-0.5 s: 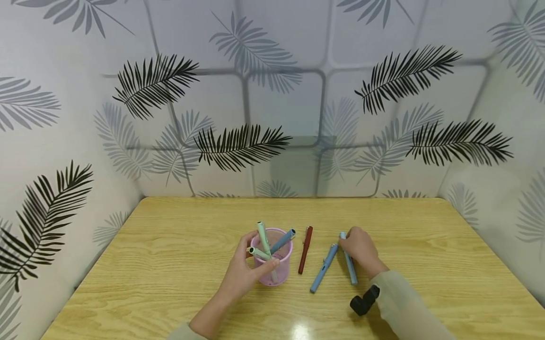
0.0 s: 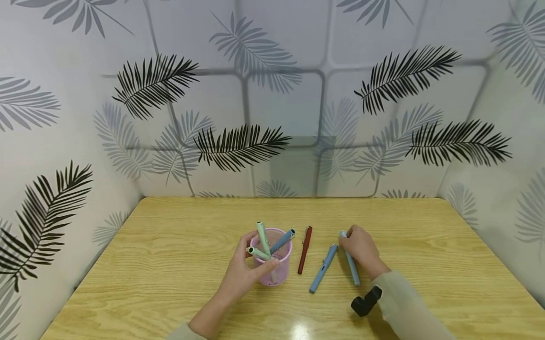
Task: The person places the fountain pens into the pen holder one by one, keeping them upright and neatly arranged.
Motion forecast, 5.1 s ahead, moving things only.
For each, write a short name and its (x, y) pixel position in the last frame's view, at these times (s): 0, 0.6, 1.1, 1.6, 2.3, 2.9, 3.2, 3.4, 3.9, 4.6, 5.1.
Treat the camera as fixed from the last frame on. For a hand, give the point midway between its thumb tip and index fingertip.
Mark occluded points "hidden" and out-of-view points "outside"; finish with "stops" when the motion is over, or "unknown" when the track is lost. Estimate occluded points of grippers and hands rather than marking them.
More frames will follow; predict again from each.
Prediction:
light blue fountain pen: (350, 259) (352, 259) (349, 255) (345, 252) (335, 248) (319, 234) (311, 227) (303, 225) (293, 231) (285, 249) (282, 251)
right hand: (341, 233) (344, 231) (343, 227) (341, 222) (333, 219) (322, 209) (317, 204) (311, 203) (299, 212) (292, 227) (292, 230)

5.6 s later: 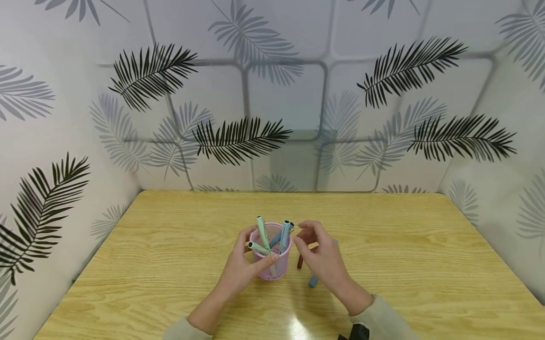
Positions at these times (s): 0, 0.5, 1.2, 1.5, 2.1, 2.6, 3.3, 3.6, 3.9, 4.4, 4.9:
darker blue fountain pen: (313, 280) (313, 280) (313, 280) (313, 280) (326, 263) (326, 264) (334, 268) (334, 268) (332, 264) (332, 258) (329, 250)
right hand: (296, 227) (304, 227) (315, 227) (321, 230) (327, 238) (325, 244) (326, 246) (325, 241) (324, 235) (323, 228) (322, 220)

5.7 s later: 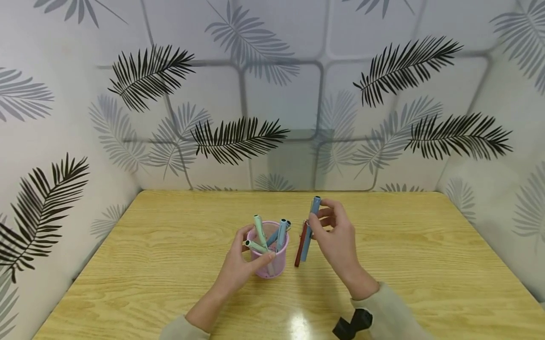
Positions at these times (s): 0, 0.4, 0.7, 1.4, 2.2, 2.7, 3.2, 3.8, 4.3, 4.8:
darker blue fountain pen: (310, 230) (301, 223) (292, 224) (284, 240) (272, 245) stops
right hand: (311, 206) (306, 204) (299, 207) (289, 221) (297, 222) (301, 221) (302, 227) (303, 225) (300, 229) (302, 229)

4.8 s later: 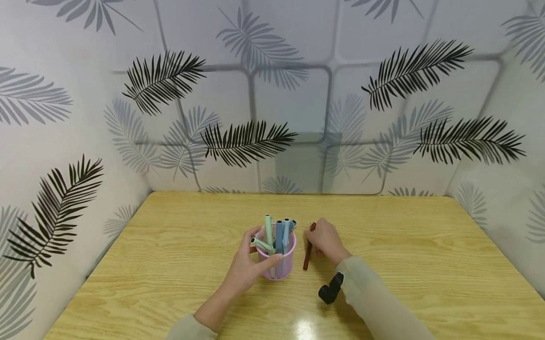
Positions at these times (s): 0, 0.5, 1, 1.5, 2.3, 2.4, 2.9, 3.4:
dark red fountain pen: (309, 246) (314, 250) (314, 246) (312, 233) (304, 219) (304, 216) (299, 201) (291, 207)
right hand: (309, 231) (311, 232) (309, 224) (311, 211) (305, 197) (305, 195) (304, 186) (295, 192)

